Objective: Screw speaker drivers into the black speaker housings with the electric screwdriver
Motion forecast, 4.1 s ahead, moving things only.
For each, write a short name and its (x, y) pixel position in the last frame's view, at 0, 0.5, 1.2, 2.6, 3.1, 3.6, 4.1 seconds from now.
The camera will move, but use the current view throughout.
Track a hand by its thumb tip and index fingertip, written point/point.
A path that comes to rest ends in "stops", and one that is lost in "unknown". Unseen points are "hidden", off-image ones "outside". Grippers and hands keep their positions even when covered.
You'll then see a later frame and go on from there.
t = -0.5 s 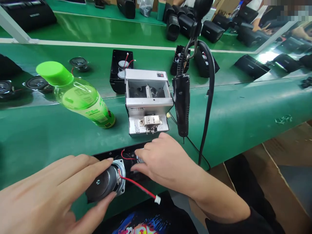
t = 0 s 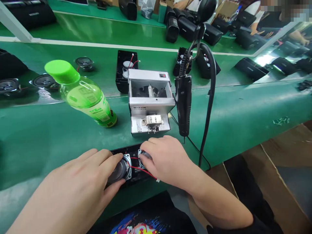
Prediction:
round speaker driver with red wire: hidden (124, 167) (125, 167) (116, 165) hidden hidden hidden
black electric screwdriver: (184, 105) (184, 105) (184, 105) (220, 105) hidden hidden (201, 114)
right hand: (139, 155)/(144, 157) (142, 154)/(146, 160) (151, 167)/(146, 160) (207, 100)/(204, 89) unknown

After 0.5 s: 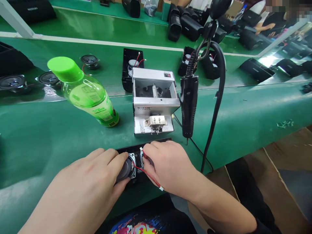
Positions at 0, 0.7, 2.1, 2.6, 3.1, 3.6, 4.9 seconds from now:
round speaker driver with red wire: (125, 168) (126, 168) (117, 166) hidden hidden hidden hidden
black electric screwdriver: (189, 106) (189, 106) (226, 107) hidden hidden hidden (199, 138)
left hand: (121, 172)/(123, 164) (115, 183)/(122, 161) (117, 178)/(117, 147) (141, 166)/(145, 157) (143, 164)/(146, 154) (140, 163)/(145, 159) (142, 163)/(148, 156)
right hand: (143, 155)/(147, 161) (152, 169)/(147, 161) (213, 102)/(208, 90) unknown

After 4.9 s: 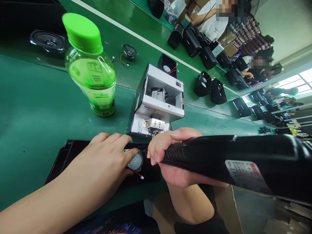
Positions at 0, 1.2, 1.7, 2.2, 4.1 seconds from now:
black electric screwdriver: (229, 161) hidden (236, 209) hidden hidden
left hand: (127, 163)/(135, 158) (129, 167)/(136, 154) (126, 163)/(134, 156) (125, 164)/(134, 158) (130, 170)/(134, 174)

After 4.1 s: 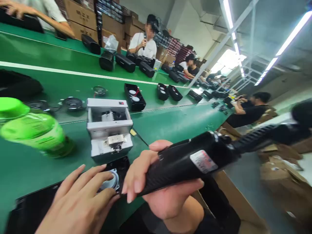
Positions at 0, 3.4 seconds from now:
black electric screwdriver: (180, 162) (118, 132)
left hand: (106, 192)/(113, 194) (89, 226)/(104, 210)
right hand: (215, 187)/(152, 148) (134, 117)/(113, 111)

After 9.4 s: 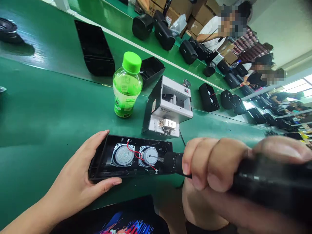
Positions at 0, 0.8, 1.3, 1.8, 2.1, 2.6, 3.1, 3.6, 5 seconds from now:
black speaker housing: (133, 157) (132, 156) (133, 156) (133, 155) (132, 155) (133, 155) (136, 157) (136, 156) (149, 161)
black electric screwdriver: (258, 182) (193, 182) (197, 180) (200, 179) (199, 180) (186, 183) hidden (227, 213) (278, 103)
left hand: (116, 171)/(105, 132) (119, 175)/(106, 132) (120, 176)/(107, 132) (121, 175)/(107, 133) (120, 177)/(107, 132) (122, 177)/(107, 133) (122, 175)/(117, 137) (122, 173)/(117, 137) (133, 163)/(139, 149)

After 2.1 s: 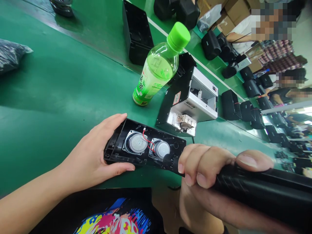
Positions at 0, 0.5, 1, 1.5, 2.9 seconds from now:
black speaker housing: (145, 144) (145, 145) (147, 147) (146, 146) (158, 154)
black electric screwdriver: (251, 189) (245, 189) hidden hidden outside
left hand: (131, 163)/(125, 116) (132, 163)/(125, 116) (130, 162)/(134, 122) (131, 160)/(132, 123) (141, 152)/(151, 141)
right hand: outside/(246, 167) (274, 172)/(226, 163) outside/(201, 204) unknown

